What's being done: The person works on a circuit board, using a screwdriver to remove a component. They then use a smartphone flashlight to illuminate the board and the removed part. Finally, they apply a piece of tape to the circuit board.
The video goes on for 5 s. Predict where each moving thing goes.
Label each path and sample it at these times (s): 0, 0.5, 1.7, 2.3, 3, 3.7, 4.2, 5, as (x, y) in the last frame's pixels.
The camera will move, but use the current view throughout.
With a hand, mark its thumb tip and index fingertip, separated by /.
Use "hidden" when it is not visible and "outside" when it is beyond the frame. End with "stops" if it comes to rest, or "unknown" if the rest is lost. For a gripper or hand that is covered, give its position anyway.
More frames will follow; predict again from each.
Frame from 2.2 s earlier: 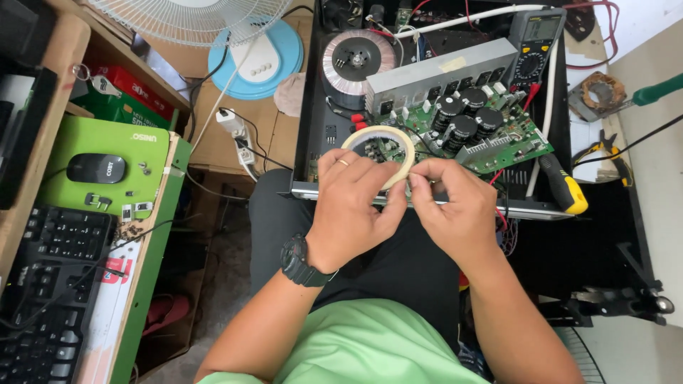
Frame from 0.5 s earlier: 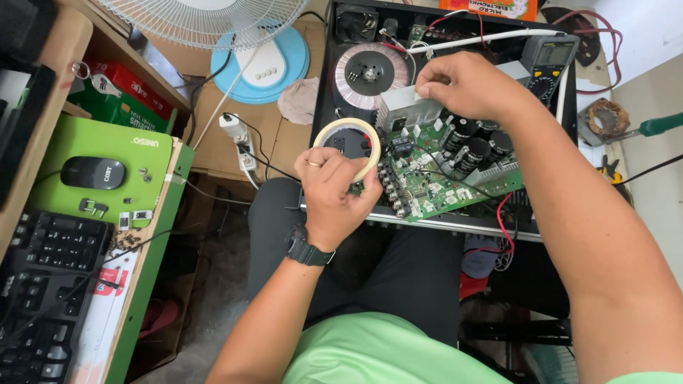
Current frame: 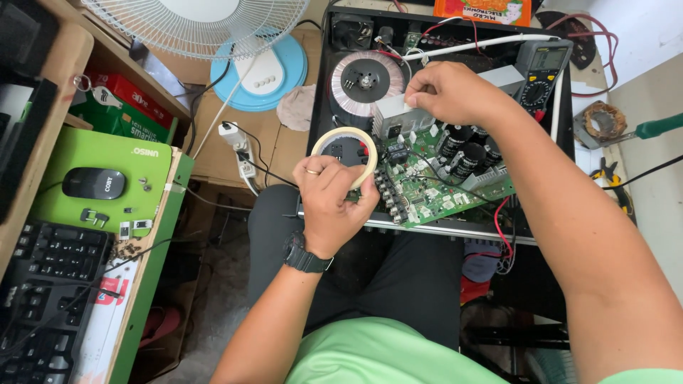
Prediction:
masking tape roll: (344, 158) (343, 158) (342, 160) (345, 159) (366, 174) (382, 167) (383, 171) (372, 173)
left hand: (366, 174)/(365, 176) (365, 175)/(363, 175) (364, 177)/(365, 178) (367, 177)/(367, 178) (376, 204)/(384, 185) (402, 202)/(407, 179) (407, 201)/(412, 178) (405, 197)/(399, 176)
right hand: (410, 99)/(410, 106) (409, 104)/(408, 105) (409, 103)/(397, 99) (405, 93)/(399, 95) (398, 191)/(398, 181) (414, 189)/(418, 185) (422, 187)/(419, 184) (439, 191)/(433, 174)

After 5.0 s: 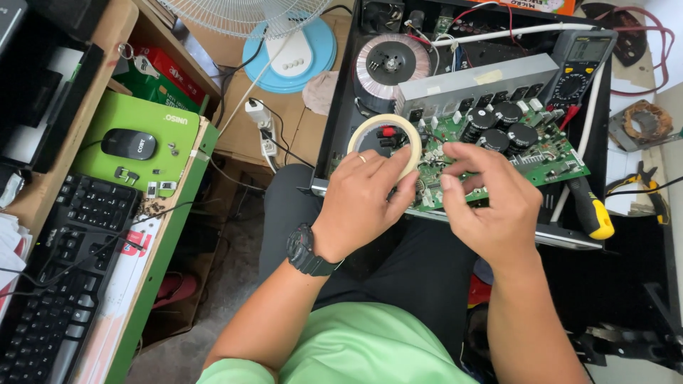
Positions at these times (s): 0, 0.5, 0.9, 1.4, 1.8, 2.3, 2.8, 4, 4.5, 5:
masking tape roll: (384, 147) (395, 144) (394, 144) (397, 144) (396, 148) (369, 103) (355, 102) (422, 48) (414, 50) (393, 58)
small piece of masking tape: hidden hidden hidden hidden hidden (405, 128) (483, 56) (464, 61) (454, 69) (453, 84)
left hand: (415, 174)/(411, 152) (419, 177)/(425, 149) (420, 175)/(425, 146) (420, 177)/(427, 149) (418, 179)/(427, 153) (392, 135)/(399, 107) (384, 124)/(374, 96) (447, 73)/(444, 75) (443, 72)/(439, 69) (432, 93)/(418, 79)
right hand: (450, 169)/(446, 150) (438, 167)/(432, 157) (439, 165)/(437, 163) (439, 163)/(436, 164) (439, 168)/(436, 171) (414, 119)/(416, 127) (493, 58)/(483, 64) (474, 61)/(468, 60) (460, 69)/(460, 75) (453, 81)/(456, 83)

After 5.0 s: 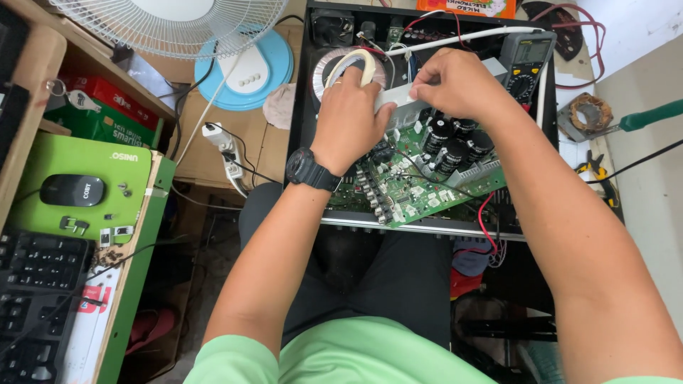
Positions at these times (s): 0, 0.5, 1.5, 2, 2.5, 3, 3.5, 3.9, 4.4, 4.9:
masking tape roll: (350, 75) (348, 80) (349, 85) (349, 83) (349, 84) (348, 79) (338, 57) (340, 75) stops
left hand: (392, 106)/(377, 93) (395, 109)/(378, 97) (393, 109)/(381, 99) (392, 109)/(381, 97) (392, 110)/(380, 99) (392, 105)/(381, 83) (334, 82)/(360, 59) (322, 109)/(334, 85) (298, 171)/(288, 198) (301, 165)/(296, 148)
right hand: (412, 91)/(415, 92) (411, 96)/(415, 81) (414, 98)/(413, 86) (411, 94)/(413, 87) (414, 90)/(410, 85) (415, 92)/(408, 79) (442, 76)/(437, 70) (419, 146)/(408, 134) (318, 186)/(309, 177) (316, 187)/(303, 170)

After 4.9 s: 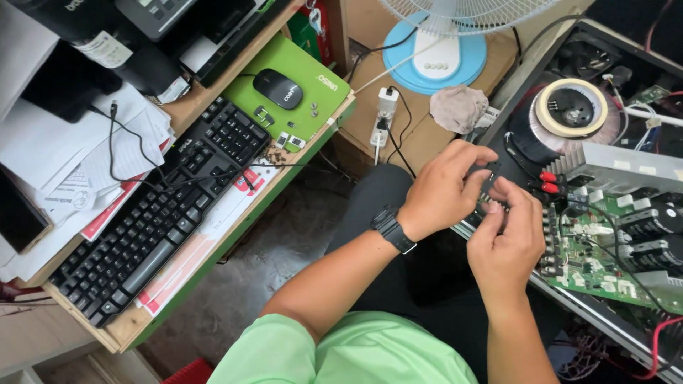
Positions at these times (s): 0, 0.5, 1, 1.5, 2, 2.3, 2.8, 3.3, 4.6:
black power transistor: (555, 105) (555, 105) (555, 105) (555, 105) (555, 105) (555, 105) (555, 105) (555, 107) (621, 215)
left hand: (487, 173)/(496, 155) (486, 173)/(495, 161) (486, 175)/(495, 165) (491, 176)/(498, 166) (497, 175)/(499, 177) (495, 179)/(497, 182) (492, 176)/(492, 178) (490, 176)/(492, 178) (587, 218)/(591, 206)
right hand: (505, 202)/(504, 180) (496, 198)/(494, 184) (491, 199)/(488, 189) (501, 204)/(497, 198) (668, 191)/(670, 156) (637, 186)/(627, 155) (605, 108)/(595, 104) (566, 115)/(558, 102) (628, 225)/(636, 200)

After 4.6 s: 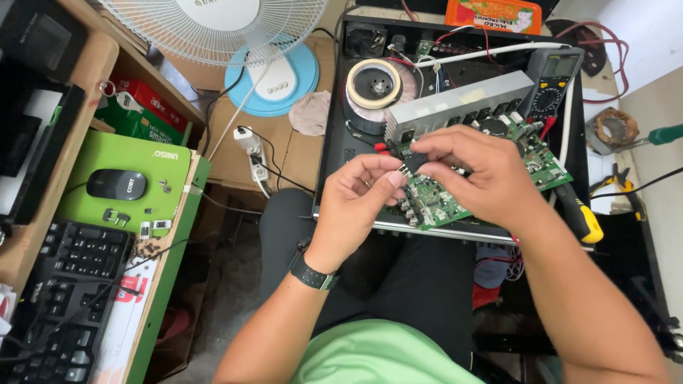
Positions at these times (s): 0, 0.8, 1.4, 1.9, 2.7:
black power transistor: (413, 163) (410, 170) (393, 175) (228, 269) outside
left hand: (397, 176)/(398, 164) (403, 187)/(398, 179) (388, 190)/(383, 182) (232, 274)/(243, 249) outside
right hand: (423, 167)/(415, 147) (423, 168)/(421, 155) (407, 166)/(403, 158) (240, 255)/(232, 255) outside

